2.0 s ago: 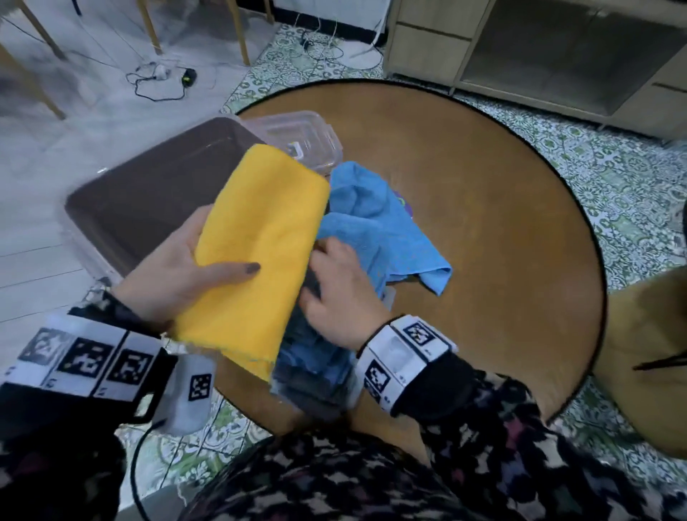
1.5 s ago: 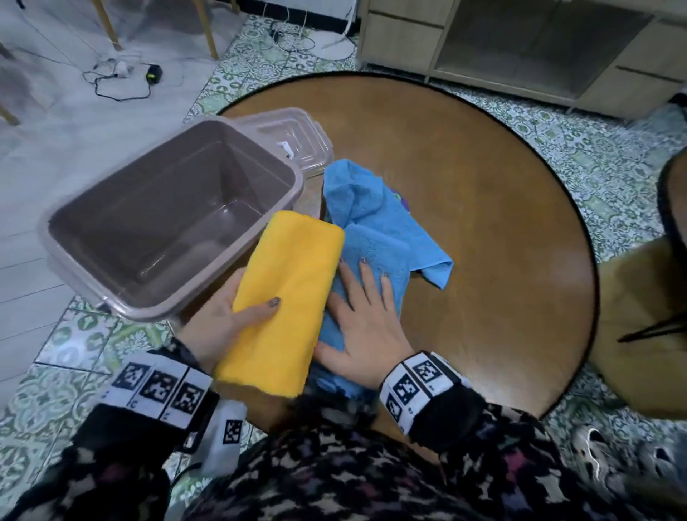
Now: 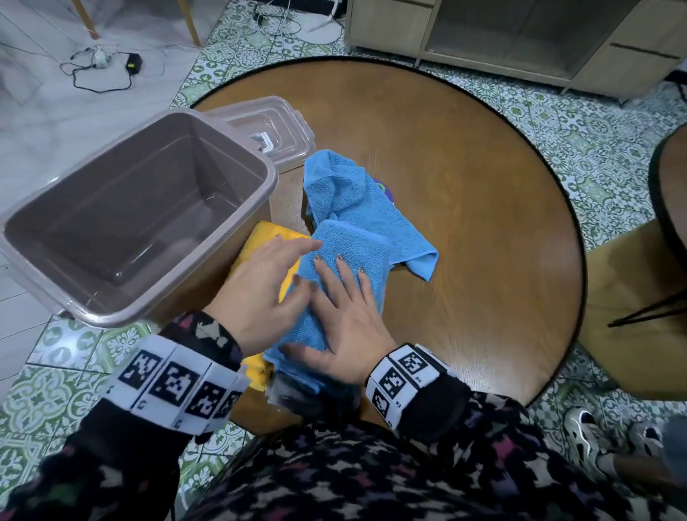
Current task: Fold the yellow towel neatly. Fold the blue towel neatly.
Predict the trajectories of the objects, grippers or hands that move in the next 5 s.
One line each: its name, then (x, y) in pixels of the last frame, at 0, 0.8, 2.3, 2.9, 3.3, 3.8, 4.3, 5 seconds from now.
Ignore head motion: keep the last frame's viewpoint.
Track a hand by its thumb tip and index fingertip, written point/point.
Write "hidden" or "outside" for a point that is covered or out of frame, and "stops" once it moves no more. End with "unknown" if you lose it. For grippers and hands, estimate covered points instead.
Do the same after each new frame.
blue towel: (363, 206) (359, 205) (477, 214) (472, 271) (470, 266) (491, 266) stops
blue towel: (338, 279) (338, 279) (338, 279) (338, 279) (340, 290) (353, 294) (353, 289) (382, 288)
left hand: (310, 278)/(321, 238) (371, 340)/(363, 291) (374, 339)/(364, 290) (417, 326)/(387, 299) (370, 328)/(360, 278) (367, 325)/(332, 270) (376, 358)/(309, 294) (404, 347)/(342, 293)
right hand: (284, 346)/(293, 272) (426, 280)/(403, 263) (535, 219)/(548, 183) (494, 299)/(492, 295) (472, 307)/(468, 283) (351, 353)/(339, 281) (346, 353)/(328, 289) (364, 352)/(344, 288)

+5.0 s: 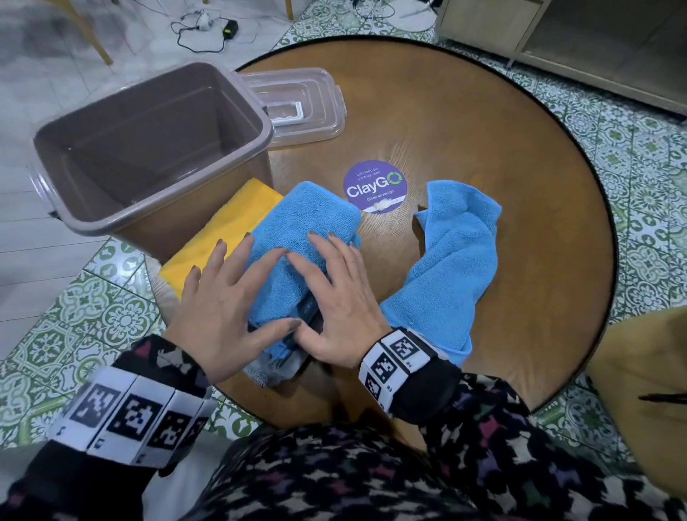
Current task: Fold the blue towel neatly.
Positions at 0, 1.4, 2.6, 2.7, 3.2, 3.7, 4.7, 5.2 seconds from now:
blue towel: (449, 271) (477, 300) (609, 130) (533, 209) (442, 301) (449, 300) (459, 274) (466, 290)
blue towel: (298, 252) (332, 259) stops
left hand: (302, 315)/(286, 256) (451, 351)/(473, 306) (515, 129)/(535, 114) (465, 235)/(469, 205) (391, 405)/(400, 338) (379, 376)/(389, 367) (415, 297)/(398, 241) (386, 349)/(389, 323)
right hand: (289, 318)/(292, 254) (494, 308)/(492, 289) (684, 205)/outside (563, 280)/(572, 265) (511, 374)/(524, 374) (562, 383)/(562, 380) (550, 266)/(582, 244) (570, 336)/(577, 328)

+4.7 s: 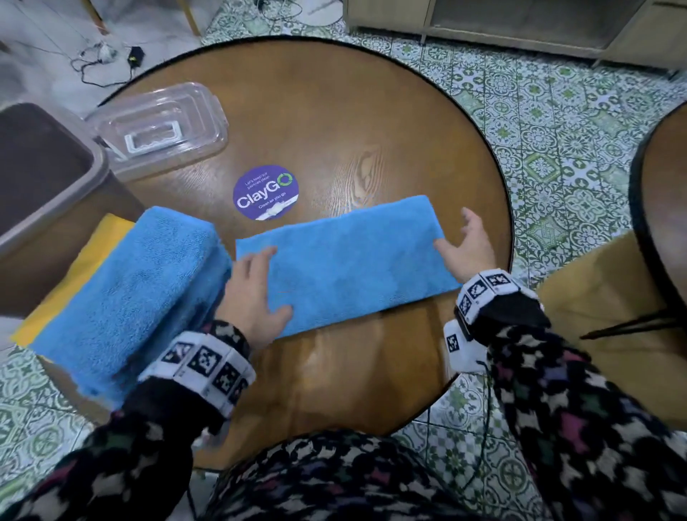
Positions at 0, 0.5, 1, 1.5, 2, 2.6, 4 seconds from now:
blue towel: (349, 265) (365, 279) (367, 283) (377, 217) (373, 288) (390, 291) (375, 295)
left hand: (292, 301)/(270, 247) (290, 358)/(293, 329) (285, 332)/(267, 286) (267, 219)/(269, 169) (290, 339)/(272, 305) (316, 348)/(331, 284) (356, 332)/(353, 247)
right hand: (435, 237)/(464, 208) (471, 301)/(478, 292) (461, 307)/(469, 277) (496, 227)/(495, 191) (469, 302)/(480, 305) (464, 309)/(468, 295) (369, 283)/(361, 267)

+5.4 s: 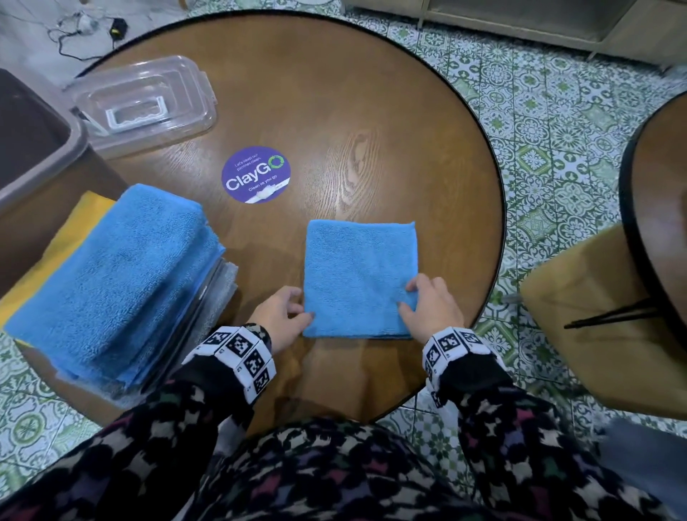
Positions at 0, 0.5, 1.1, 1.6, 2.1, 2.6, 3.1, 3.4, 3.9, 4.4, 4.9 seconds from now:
blue towel: (360, 279) (356, 287) (365, 293) (359, 294) (358, 297) (330, 329) (291, 283) (166, 228) (149, 268) (133, 280) (133, 280)
grey-brown plastic storage box: (38, 161) (38, 161) (38, 161) (38, 161) (38, 161) (38, 161) (38, 161) (38, 161) (38, 161) (38, 161) outside
left hand: (314, 312)/(301, 290) (338, 308)/(335, 289) (316, 333)/(320, 321) (321, 330)/(314, 304) (325, 327)/(316, 304) (332, 338)/(327, 318) (289, 292)/(280, 264) (117, 256)/(120, 206) (91, 297)/(95, 235) outside/(26, 198) outside
right hand: (403, 299)/(409, 286) (352, 259)/(354, 266) (382, 279)/(390, 267) (378, 292)/(391, 287) (377, 302)/(388, 296) (341, 340)/(347, 328) (316, 287)/(337, 243) (204, 230)/(215, 195) (135, 262)/(185, 190) (45, 286)/(86, 231) (40, 291)/(82, 234)

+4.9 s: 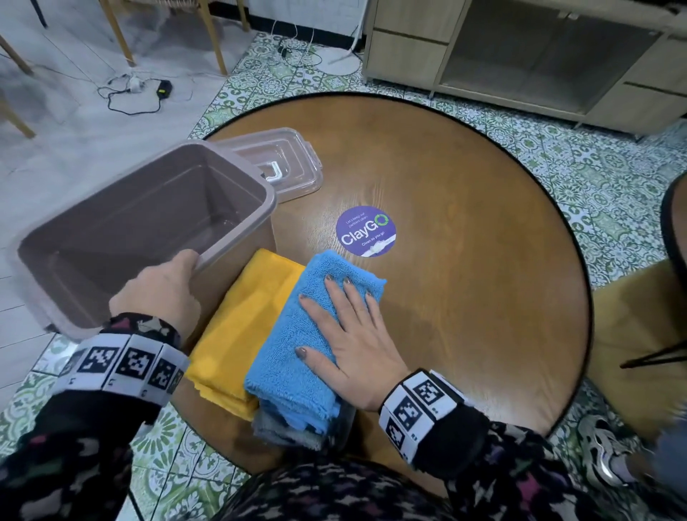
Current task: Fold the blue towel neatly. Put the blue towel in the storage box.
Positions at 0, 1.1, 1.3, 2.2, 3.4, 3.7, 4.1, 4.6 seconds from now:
blue towel: (311, 335) (311, 335) (311, 335) (311, 335) (311, 335) (319, 324) (320, 307) (423, 299)
grey-brown plastic storage box: (145, 236) (422, 213) (424, 213) (466, 244) (522, 263) (546, 269) stops
left hand: (172, 291)/(192, 265) (378, 247)/(402, 227) (342, 267)/(348, 253) (335, 335)/(339, 293) (325, 340)/(315, 273) (343, 343)/(305, 302) (365, 313)/(330, 270) (359, 347)/(316, 298)
right hand: (303, 346)/(300, 292) (309, 347)/(309, 291) (304, 349)/(320, 285) (471, 301)/(466, 301) (511, 334)/(485, 297) (407, 333)/(392, 317) (392, 291)/(388, 285) (435, 286)/(435, 255)

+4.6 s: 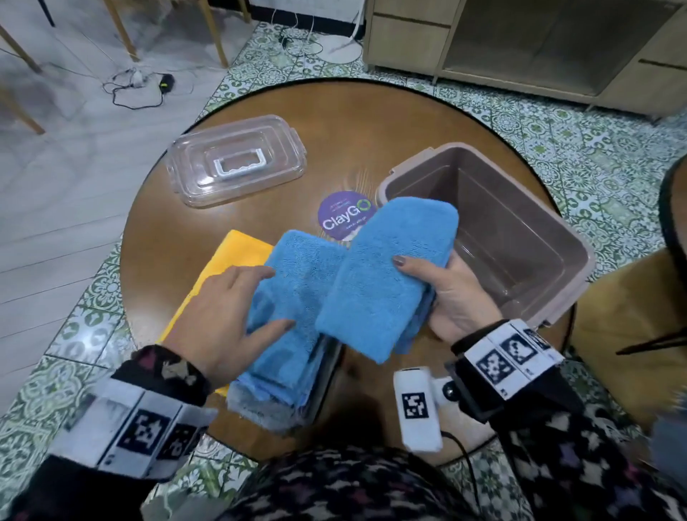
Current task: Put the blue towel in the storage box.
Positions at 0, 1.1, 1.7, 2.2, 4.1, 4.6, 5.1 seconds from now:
blue towel: (386, 277) (366, 268) (311, 285) (235, 248) hidden (254, 244) (272, 202)
blue towel: (295, 306) (276, 311) (267, 282) (269, 308) hidden (302, 283) (315, 208)
blue towel: hidden hidden hidden (283, 348) hidden (342, 273) (341, 218)
left hand: (304, 318)/(276, 275) (282, 331)/(264, 301) (290, 269)/(313, 251) (245, 273)/(247, 282) unknown
right hand: (387, 261)/(394, 233) (389, 257)/(377, 225) (311, 276)/(333, 244) (327, 260)/(332, 257) unknown

